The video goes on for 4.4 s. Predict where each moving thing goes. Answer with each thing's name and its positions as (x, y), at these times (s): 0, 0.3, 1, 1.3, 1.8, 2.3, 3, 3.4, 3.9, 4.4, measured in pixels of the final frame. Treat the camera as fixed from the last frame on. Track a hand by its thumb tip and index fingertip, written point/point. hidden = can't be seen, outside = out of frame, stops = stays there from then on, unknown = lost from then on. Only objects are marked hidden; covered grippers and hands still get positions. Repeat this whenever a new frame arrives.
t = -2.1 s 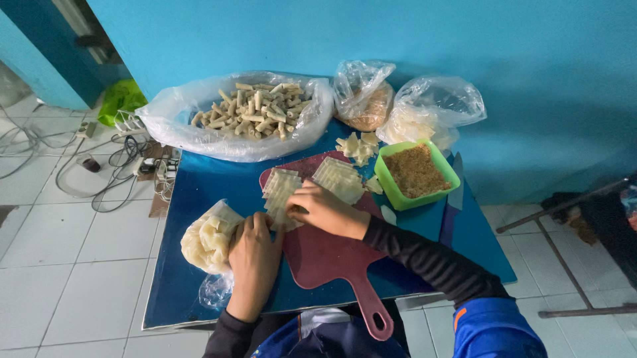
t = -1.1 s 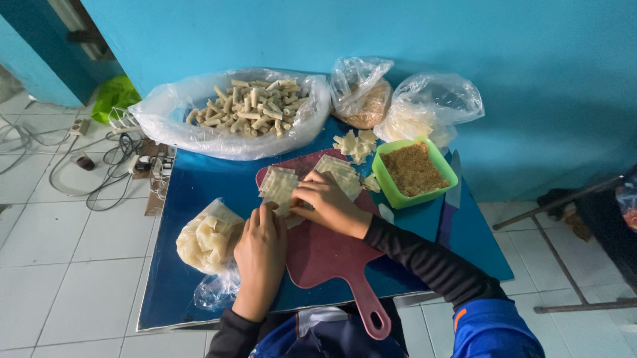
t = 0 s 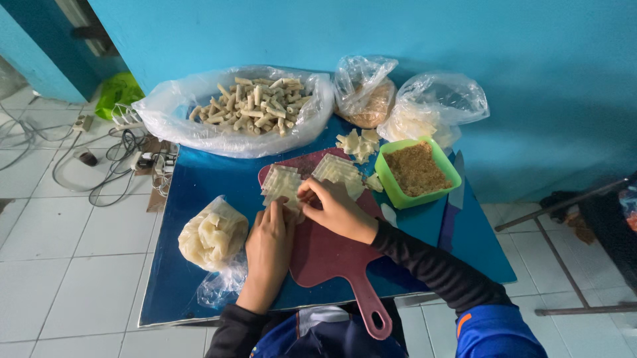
left hand: (292, 216)/(285, 200) (293, 216)/(285, 202) (293, 217)/(280, 200) (286, 219)/(279, 205) (283, 230)/(291, 215) (288, 218)/(281, 207) (287, 220)/(287, 214) (290, 212)/(283, 212) (282, 214)/(283, 204) (282, 214)/(282, 199)
right hand: (301, 207)/(301, 194) (302, 211)/(302, 201) (306, 216)/(300, 207) (305, 217)/(300, 212) (304, 216)/(297, 212) (295, 213)/(296, 203) (306, 218)/(299, 207) (300, 214)/(297, 203) (297, 204)/(290, 196) (297, 202)/(295, 195)

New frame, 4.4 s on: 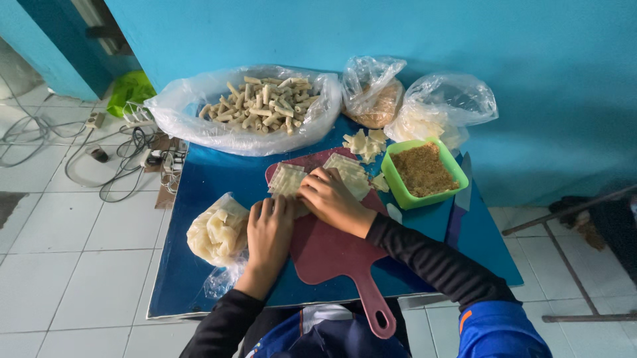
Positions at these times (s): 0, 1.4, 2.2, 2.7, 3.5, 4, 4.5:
thin pale pastry wrapper: (297, 199) (300, 181) hidden hidden hidden hidden hidden
left hand: (288, 212)/(288, 198) (284, 215)/(286, 198) (281, 213)/(277, 207) (282, 211)/(271, 215) (285, 213)/(272, 208) stops
right hand: (303, 202)/(301, 194) (301, 184)/(299, 176) (407, 147)/(403, 149) (403, 179)/(401, 173) (383, 146)/(385, 145) (297, 208)/(294, 201) (293, 205)/(297, 198)

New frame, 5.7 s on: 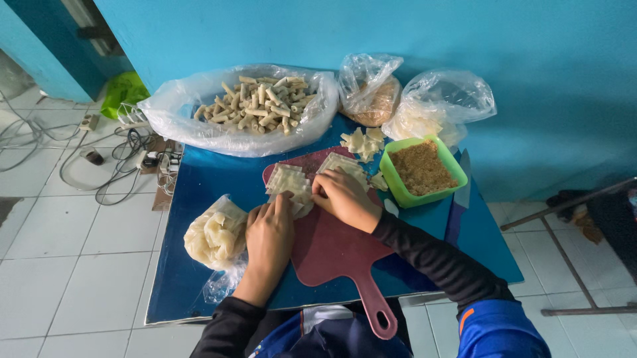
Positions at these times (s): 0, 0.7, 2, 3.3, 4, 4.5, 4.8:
thin pale pastry wrapper: (301, 202) (296, 201) (291, 200) (294, 198) (292, 187) (288, 178) (294, 163)
right hand: (313, 196)/(318, 191) (302, 203)/(298, 194) (297, 202)/(296, 196) (303, 198)/(296, 189) (299, 193)/(294, 185) (294, 189)/(288, 177) (301, 169)/(300, 164)

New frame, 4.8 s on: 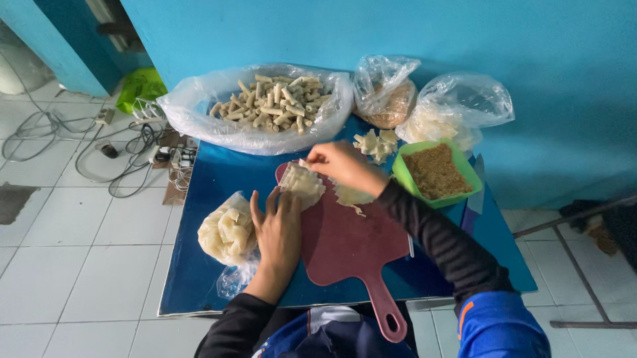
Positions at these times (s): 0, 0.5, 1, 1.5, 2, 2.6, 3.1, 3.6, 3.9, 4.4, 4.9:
left hand: (293, 210)/(296, 197) (287, 211)/(290, 198) (326, 206)/(320, 200) (339, 197)/(327, 195) (342, 199)/(333, 188) (343, 197)/(331, 188) (338, 196)/(331, 188) (345, 191)/(340, 184) (343, 211)/(351, 198) (343, 215)/(353, 201) (342, 216)/(352, 202)
right hand: (311, 169)/(311, 164) (406, 140)/(412, 144) (419, 185)/(417, 178) (418, 161)/(422, 161) (354, 198)/(352, 189) (353, 195)/(354, 188) (354, 194)/(357, 187) (375, 197)/(376, 186) (367, 192)/(372, 186) (362, 190)/(362, 182) (359, 197)/(358, 190)

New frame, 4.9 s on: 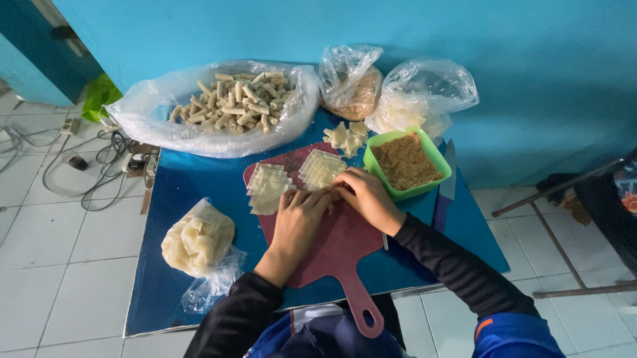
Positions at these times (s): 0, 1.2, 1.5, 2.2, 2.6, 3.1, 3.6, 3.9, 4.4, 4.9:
thin pale pastry wrapper: (333, 190) (331, 184) (332, 184) (332, 183) (330, 183) (329, 181) (329, 177) (329, 172) (327, 161) (324, 162)
left hand: (322, 211)/(331, 197) (327, 187)/(321, 182) (329, 192)/(324, 187) (326, 195)/(325, 184) (327, 186)/(321, 182) (326, 187)/(320, 179) (320, 185)/(319, 176) (321, 188)/(315, 161) (313, 192)/(313, 188) (318, 194)/(319, 178)
right hand: (338, 190)/(336, 184) (336, 190)/(337, 181) (338, 187)/(335, 178) (340, 191)/(335, 182) (337, 186)/(335, 177) (336, 186)/(335, 179) (340, 184)/(334, 173) (341, 182)/(331, 173) (329, 165)/(329, 156) (331, 158)/(321, 159)

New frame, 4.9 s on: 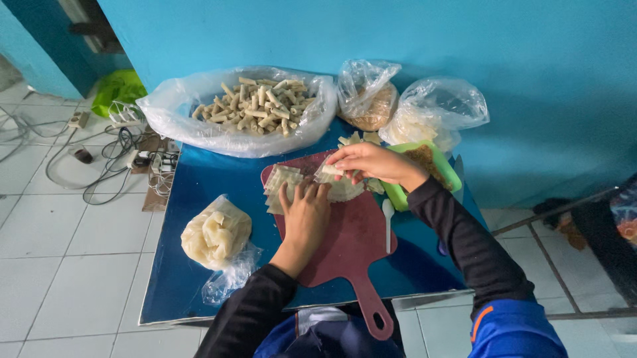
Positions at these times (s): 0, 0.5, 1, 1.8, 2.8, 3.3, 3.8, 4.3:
left hand: (324, 202)/(326, 186) (314, 203)/(316, 191) (254, 207)/(257, 195) (319, 201)/(313, 193) (330, 197)/(316, 190) (323, 193)/(314, 190) (325, 195)/(320, 188) (336, 191)/(329, 182)
right hand: (340, 167)/(330, 167) (392, 123)/(391, 124) (406, 179)/(402, 172) (366, 164)/(367, 162) (337, 191)/(340, 186) (395, 162)/(390, 156) (411, 170)/(414, 168) (366, 192)/(365, 189)

